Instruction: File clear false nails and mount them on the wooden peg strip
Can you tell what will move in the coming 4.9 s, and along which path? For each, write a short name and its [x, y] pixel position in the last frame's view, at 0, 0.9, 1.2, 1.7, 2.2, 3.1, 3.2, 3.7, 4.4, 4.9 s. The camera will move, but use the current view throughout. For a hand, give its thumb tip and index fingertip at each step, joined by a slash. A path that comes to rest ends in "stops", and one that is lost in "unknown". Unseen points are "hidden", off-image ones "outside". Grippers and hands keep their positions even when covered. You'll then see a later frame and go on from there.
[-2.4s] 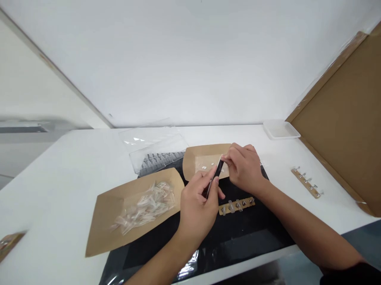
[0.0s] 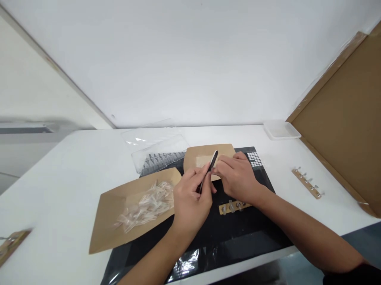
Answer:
black nail file: [208, 170] [211, 167] [212, 168] [215, 167] [214, 169] [216, 172] [215, 172] [215, 173] [213, 166] [212, 165]
clear false nail: [213, 170] [219, 171] [220, 168] [222, 171] [219, 175] [220, 172] [220, 173] [220, 174] [219, 156] [218, 156]
left hand: [210, 173]/[216, 162] [214, 171]/[218, 168] [216, 171]/[218, 167] [220, 171]/[218, 170] [220, 171]/[217, 173] [218, 175]/[220, 164] [219, 175]/[221, 165] [217, 174]/[222, 164] [213, 172]/[216, 161] [211, 172]/[215, 162]
right hand: [218, 162]/[221, 171] [222, 169]/[226, 165] [221, 167]/[227, 168] [229, 174]/[222, 177] [221, 176]/[224, 168] [225, 168]/[224, 171] [225, 169]/[224, 172] [228, 166]/[223, 174] [225, 160]/[220, 166] [224, 159]/[220, 166]

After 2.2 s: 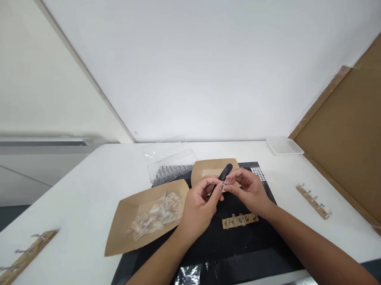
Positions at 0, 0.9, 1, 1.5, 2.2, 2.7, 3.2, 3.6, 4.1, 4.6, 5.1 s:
black nail file: [220, 181] [221, 184] [220, 184] [220, 185] [218, 179] [218, 178] [217, 180] [216, 178] [213, 180] [194, 180] [157, 203]
clear false nail: [223, 187] [225, 185] [224, 185] [225, 187] [224, 170] [223, 169] [222, 172] [219, 179] [226, 179] [230, 182] [234, 187]
left hand: [224, 183]/[222, 185] [223, 187]/[225, 177] [223, 187]/[226, 178] [221, 186]/[226, 177] [218, 184]/[221, 174] [216, 184]/[220, 175] [216, 185]/[222, 176] [215, 185]/[222, 176] [214, 183]/[215, 172] [197, 182]/[197, 171] [157, 205]/[162, 200]
right hand: [226, 187]/[228, 181] [229, 181]/[228, 184] [229, 182]/[228, 185] [232, 179]/[227, 186] [229, 173]/[225, 179] [229, 173]/[225, 179] [229, 173]/[224, 180] [227, 175]/[224, 183] [228, 175]/[228, 179] [234, 176]/[230, 165] [233, 187]/[232, 177]

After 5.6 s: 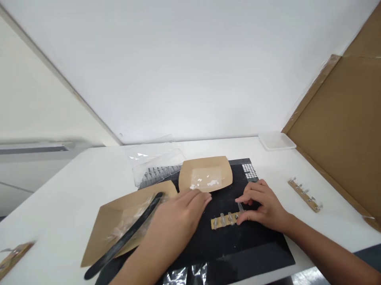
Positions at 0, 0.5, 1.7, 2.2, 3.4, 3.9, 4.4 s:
clear false nail: [240, 207] [234, 210] hidden hidden [237, 215] stops
left hand: [206, 202]/[206, 202] [228, 217]/[237, 204] [232, 225]/[239, 214] [234, 230]/[237, 223] [235, 222]/[241, 212] [233, 228]/[235, 215] [230, 223]/[232, 217]
right hand: [236, 226]/[237, 203] [234, 232]/[234, 209] [233, 231]/[234, 213] [232, 231]/[236, 215] [236, 229]/[236, 213] stops

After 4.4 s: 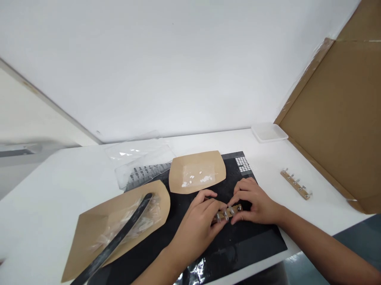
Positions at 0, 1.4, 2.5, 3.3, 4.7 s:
black nail file: [118, 239] [131, 226] [33, 270] [196, 178] [201, 185]
left hand: [224, 217]/[227, 212] [126, 234]/[124, 235] outside/[46, 276] [193, 184]/[196, 181] [200, 192]/[201, 190]
right hand: [231, 226]/[230, 207] [249, 181]/[249, 161] [156, 202]/[160, 203] [206, 177]/[211, 170] [212, 177]/[210, 177]

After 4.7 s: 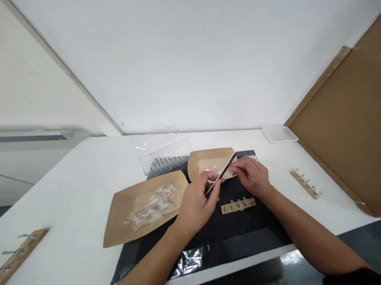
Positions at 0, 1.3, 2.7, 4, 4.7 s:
black nail file: [221, 175] [216, 171] [215, 174] [216, 174] [213, 172]
clear false nail: [230, 167] [222, 167] [221, 166] [221, 172] [218, 168]
left hand: [221, 181]/[220, 180] [216, 177]/[222, 182] [214, 180]/[219, 186] [214, 181]/[221, 185] [213, 180]/[218, 190]
right hand: [232, 168]/[230, 168] [223, 166]/[225, 172] [223, 165]/[226, 173] [222, 168]/[227, 175] [220, 167]/[225, 175]

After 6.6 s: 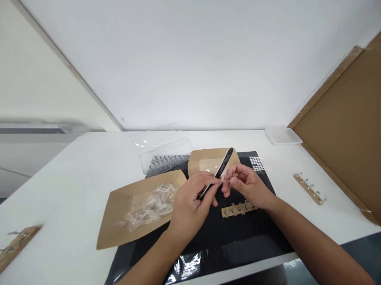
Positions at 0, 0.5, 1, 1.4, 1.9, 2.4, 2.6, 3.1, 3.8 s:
clear false nail: [224, 180] [223, 181] [225, 178] [221, 179] [220, 173] [222, 170] [222, 173] stops
left hand: [216, 184]/[221, 185] [215, 184]/[223, 185] [219, 183]/[224, 175] [216, 183]/[225, 181] [216, 183]/[225, 179] [216, 183]/[224, 180] [214, 183]/[222, 179] stops
right hand: [228, 179]/[229, 181] [225, 185]/[223, 181] [229, 174]/[229, 180] [226, 174]/[227, 184] [231, 173]/[226, 181] [232, 173]/[227, 182] [230, 173]/[226, 182] stops

